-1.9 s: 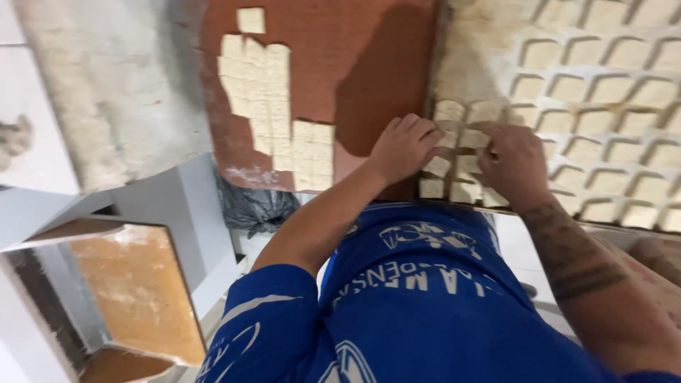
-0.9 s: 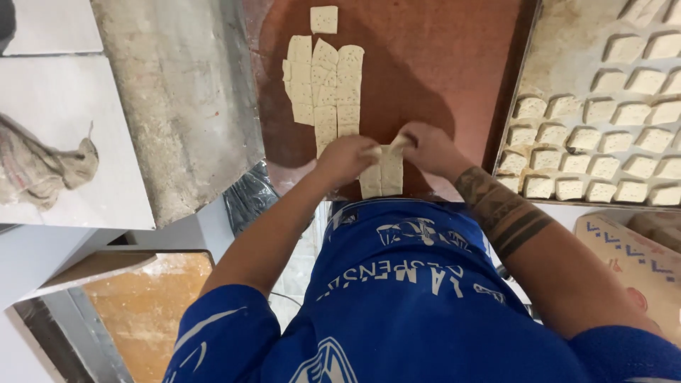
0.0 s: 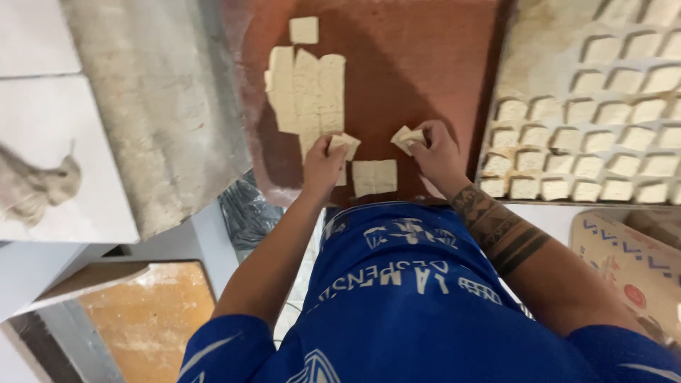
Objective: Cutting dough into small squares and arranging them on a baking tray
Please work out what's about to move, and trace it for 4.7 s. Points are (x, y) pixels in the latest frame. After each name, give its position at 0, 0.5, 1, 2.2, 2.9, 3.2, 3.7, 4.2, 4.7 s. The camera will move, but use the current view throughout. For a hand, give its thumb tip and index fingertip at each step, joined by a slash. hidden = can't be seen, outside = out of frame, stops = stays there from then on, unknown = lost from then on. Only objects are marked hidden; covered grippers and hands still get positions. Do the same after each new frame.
small stack of dough squares: (344, 145) (516, 84) (528, 77) (539, 38) (530, 37) stops
small stack of dough squares: (408, 138) (585, 83) (567, 71) (565, 42) stops
dough square: (281, 90) (281, 90) (281, 90) (281, 90) (282, 94) (277, 90) (275, 109) (279, 121) (473, 109)
dough square: (287, 120) (287, 120) (287, 120) (287, 120) (284, 130) (282, 134) (280, 140) (360, 141) (464, 142)
left hand: (346, 145)/(337, 137) (518, 92)/(514, 73) (511, 77)/(522, 71) (514, 41)/(519, 28) (295, 106)/(279, 106) (294, 99)/(280, 104) (277, 115)/(272, 114) (279, 130)/(272, 124) (474, 123)/(459, 110)
right hand: (414, 143)/(421, 131) (579, 82)/(582, 72) (573, 69)/(575, 63) (573, 46)/(573, 40) (354, 105)/(351, 95) (347, 130)/(346, 119) (401, 135)/(398, 127) (458, 134)/(453, 127) (490, 107)/(482, 96)

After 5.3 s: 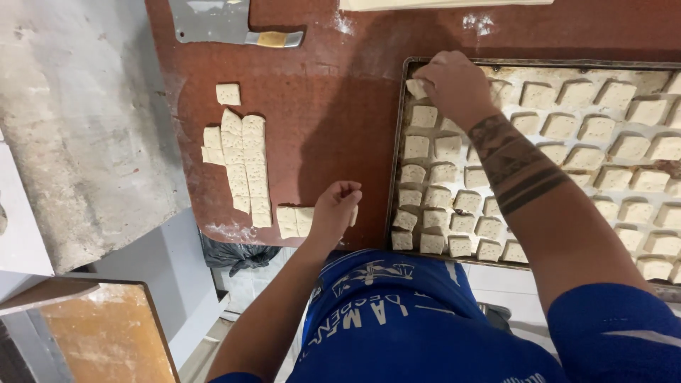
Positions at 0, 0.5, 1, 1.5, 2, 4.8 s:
metal baking tray of dough squares: (564, 165) (564, 165) (564, 165) (564, 165) (564, 165) (447, 360)
dough square: (352, 213) (382, 180) (460, 85) (466, 91) (466, 91) hidden
left hand: (357, 193)/(361, 190) (385, 182)/(376, 156) (369, 202)/(362, 181) (344, 232)/(340, 218) (300, 230)/(286, 223) unknown
right hand: (423, 77)/(420, 78) (396, 178)/(390, 173) (474, 86)/(469, 75) (484, 123)/(490, 107) (406, 241)/(405, 228) outside

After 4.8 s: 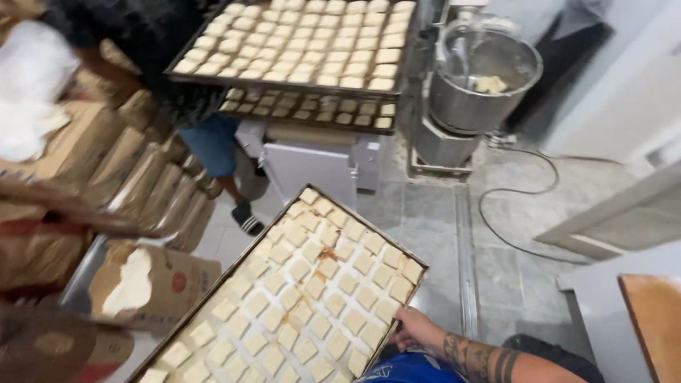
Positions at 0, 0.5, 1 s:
metal baking tray of dough squares: (293, 303) (411, 287) (505, 361)
right hand: (392, 313)/(385, 317) (481, 382)/(461, 381) outside

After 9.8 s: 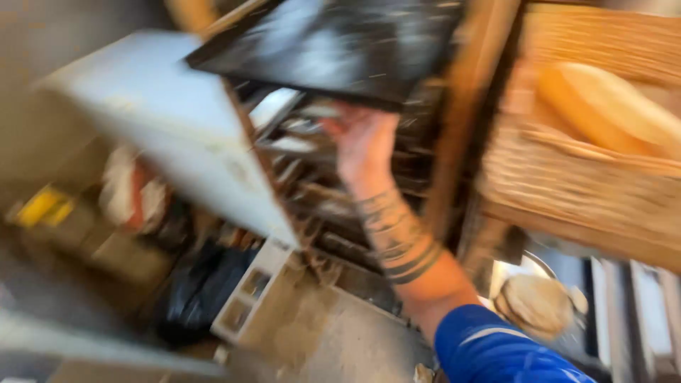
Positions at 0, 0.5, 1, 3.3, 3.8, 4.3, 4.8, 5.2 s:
black baking tray with pale marks: (335, 40) (308, 52) (253, 163) outside outside outside outside outside
right hand: (365, 106)/(357, 100) (361, 99)/(349, 98) (291, 265)/(290, 253) outside outside unknown

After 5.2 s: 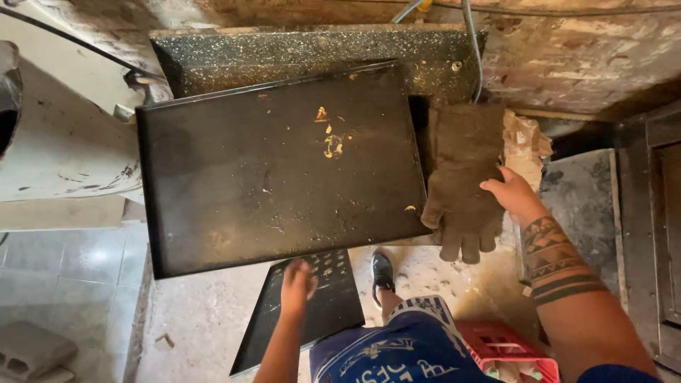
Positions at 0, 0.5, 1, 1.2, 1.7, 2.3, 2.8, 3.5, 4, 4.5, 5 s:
black baking tray with crumbs: (282, 170) (288, 172) (266, 146) (263, 137) (241, 146) (236, 144) (232, 145) (227, 145) (239, 172) (289, 171) (304, 192)
wide scraper with red and black handle: hidden hidden hidden hidden hidden hidden hidden (352, 200) (399, 294) (461, 302) (457, 344)
clear plastic bag: hidden hidden (382, 196) (367, 190) hidden hidden (382, 170) stops
left hand: (305, 266)/(301, 260) (292, 253)/(298, 249) (225, 184)/(247, 194) (220, 169)/(244, 182) (211, 164)/(250, 175) (209, 159)/(249, 167) (207, 161)/(248, 167) (210, 167)/(246, 175) (257, 230)/(282, 237) (310, 242)/(315, 243) (247, 363)/(237, 361)
right hand: (482, 181)/(501, 166) (481, 180)/(502, 164) (476, 180)/(503, 156) (392, 215)/(387, 202) (372, 173)/(385, 161) (379, 191)/(391, 183) (356, 195)/(373, 188) (358, 203)/(375, 223) (454, 366)/(446, 326) outside/(539, 374) outside

